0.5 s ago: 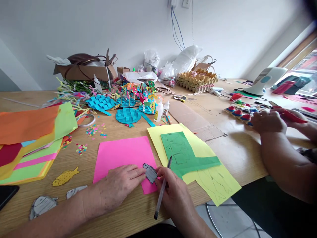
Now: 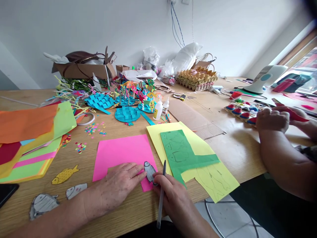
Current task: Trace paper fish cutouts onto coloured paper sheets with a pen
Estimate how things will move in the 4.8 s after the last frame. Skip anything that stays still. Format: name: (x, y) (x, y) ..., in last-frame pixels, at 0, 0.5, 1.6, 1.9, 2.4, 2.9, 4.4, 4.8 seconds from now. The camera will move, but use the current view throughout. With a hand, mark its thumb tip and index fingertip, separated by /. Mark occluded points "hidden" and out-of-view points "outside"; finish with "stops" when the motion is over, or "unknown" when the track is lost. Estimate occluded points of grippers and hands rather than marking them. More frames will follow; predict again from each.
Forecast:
clear ballpoint pen with black ends: (162, 194) (162, 196) (168, 188) (154, 202) (150, 195) (176, 185) (171, 182) (169, 188)
blue-grey paper fish cutout: (150, 172) (150, 172) (148, 167) (129, 181) (68, 171) (61, 183) hidden (59, 180)
white paper fish cutout with pink cheek: (76, 191) (76, 191) (76, 191) (76, 191) (76, 191) (76, 191) (143, 168) (150, 173)
left hand: (135, 179)/(147, 175) (126, 177)/(147, 174) (116, 159)/(129, 152) (124, 182)/(137, 172) (50, 174)/(77, 167) (32, 194)/(72, 174) (138, 164)/(140, 171) (144, 166)/(155, 168)
right hand: (159, 185)/(153, 188) (157, 183)/(153, 189) (165, 175)/(157, 175) (151, 186)/(140, 187) (142, 187)/(138, 189) (163, 177)/(159, 174) (161, 174)/(158, 171) (166, 178)/(157, 179)

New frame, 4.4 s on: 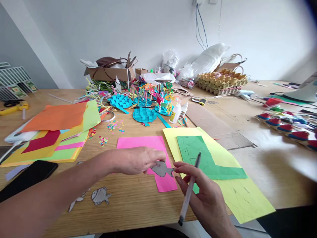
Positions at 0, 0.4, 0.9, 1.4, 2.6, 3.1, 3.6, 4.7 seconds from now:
clear ballpoint pen with black ends: (190, 188) (186, 193) (179, 193) (178, 193) (180, 190) (205, 191) (206, 179) (185, 197)
white paper fish cutout with pink cheek: (161, 169) (167, 175) (165, 173) (165, 173) (165, 175) stops
left hand: (155, 163)/(158, 171) (160, 167)/(171, 171) (157, 159)/(163, 162) (153, 181)/(168, 178) (147, 180)/(166, 180) (150, 182)/(165, 184) (157, 184)/(168, 184) (159, 183)/(169, 182)
right hand: (179, 177)/(177, 174) (183, 183)/(174, 182) (176, 183)/(168, 183) (175, 183)/(166, 184) (175, 180)/(169, 180) (185, 171)/(181, 172) (183, 167)/(179, 174) (172, 178)/(166, 172)

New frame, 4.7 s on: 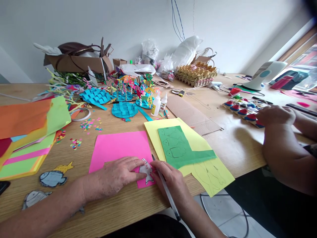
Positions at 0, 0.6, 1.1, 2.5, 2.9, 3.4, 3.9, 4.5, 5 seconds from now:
clear ballpoint pen with black ends: (165, 186) (166, 189) (176, 178) (171, 184) (173, 184) (171, 184) (174, 193) (176, 189) (176, 190)
left hand: (140, 178)/(150, 175) (138, 177)/(152, 175) (139, 170)/(150, 179) (146, 173)/(145, 176) stops
right hand: (153, 171)/(147, 166) (154, 170)/(148, 169) (157, 175)/(155, 179) (153, 180)/(152, 186) (154, 180)/(153, 185) (153, 180)/(152, 184) (154, 186)/(153, 191) stops

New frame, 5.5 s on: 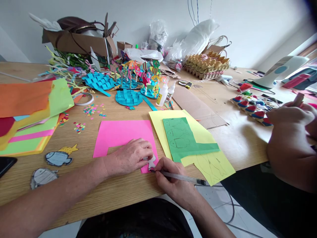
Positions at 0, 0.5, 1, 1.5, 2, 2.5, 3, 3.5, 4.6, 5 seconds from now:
clear ballpoint pen with black ends: (179, 177) (178, 172) (178, 172) (179, 173) (180, 174) (180, 175) (184, 176) (185, 176) (177, 168) (178, 166)
left hand: (149, 161)/(148, 163) (149, 160)/(148, 163) (150, 162)/(150, 165) (153, 167)/(150, 165) stops
right hand: (159, 172)/(157, 176) (160, 168)/(159, 172) (159, 168)/(159, 173) (161, 169)/(161, 173) (161, 170)/(162, 174) (162, 170)/(162, 175) (166, 172)/(166, 176) (167, 172)/(166, 176) (161, 164)/(160, 168) (162, 162)/(162, 167)

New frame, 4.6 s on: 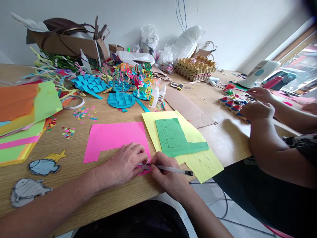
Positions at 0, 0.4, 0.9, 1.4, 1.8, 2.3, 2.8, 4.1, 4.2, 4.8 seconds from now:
clear ballpoint pen with black ends: (169, 169) (170, 166) (172, 164) (170, 162) (167, 159) (163, 154) (162, 151) (159, 151) (158, 152) (157, 155)
white paper fish cutout with pink cheek: (145, 166) (144, 166) (144, 166) (144, 165) (145, 162) (143, 160) (143, 160) (143, 162) (143, 163) (141, 159)
left hand: (144, 168)/(144, 166) (144, 168)/(144, 165) (144, 167)/(145, 164) (143, 165)/(145, 165) (138, 161)/(149, 164) (139, 165)/(149, 163) (142, 167)/(148, 162) (140, 168)/(149, 163) (139, 167)/(148, 164) (135, 167)/(140, 168)
right hand: (154, 165)/(153, 169) (155, 163)/(155, 168) (157, 161)/(157, 166) (156, 159)/(156, 163) (154, 156)/(154, 160) (149, 152)/(148, 155) (146, 150)/(145, 152) (145, 150)/(143, 152) (145, 151)/(143, 153) (144, 157)/(141, 158)

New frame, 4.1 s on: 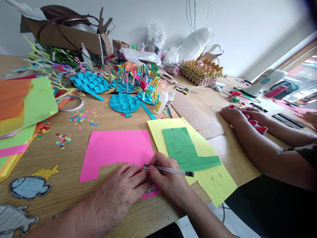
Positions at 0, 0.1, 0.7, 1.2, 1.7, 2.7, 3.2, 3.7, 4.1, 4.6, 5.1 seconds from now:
clear ballpoint pen with black ends: (169, 170) (168, 171) (167, 175) (169, 175) (167, 176) (201, 197) (171, 192) (170, 191) (171, 194) (178, 193) (197, 190)
white paper fish cutout with pink cheek: (150, 181) (150, 181) (146, 174) (146, 174) (145, 174) (149, 180) (146, 180) (146, 175) (146, 176) (148, 180) (149, 180)
left hand: (146, 188)/(156, 183) (145, 187)/(155, 183) (138, 185)/(144, 186) (140, 186)/(145, 186) (140, 185)/(146, 186) (143, 179)/(152, 184) (144, 174)/(146, 187) (140, 173)/(145, 187) (145, 175)/(146, 186) (145, 175)/(146, 186) (143, 175)/(148, 183)
right hand: (152, 167)/(151, 171) (152, 168)/(150, 172) (151, 176)/(149, 178) (153, 176)/(150, 178) (151, 180)/(148, 183) (168, 182)/(169, 190) (152, 186)/(148, 189) (150, 186)/(146, 190) (151, 188)/(149, 194) (156, 187)/(155, 194) (168, 182)/(168, 187)

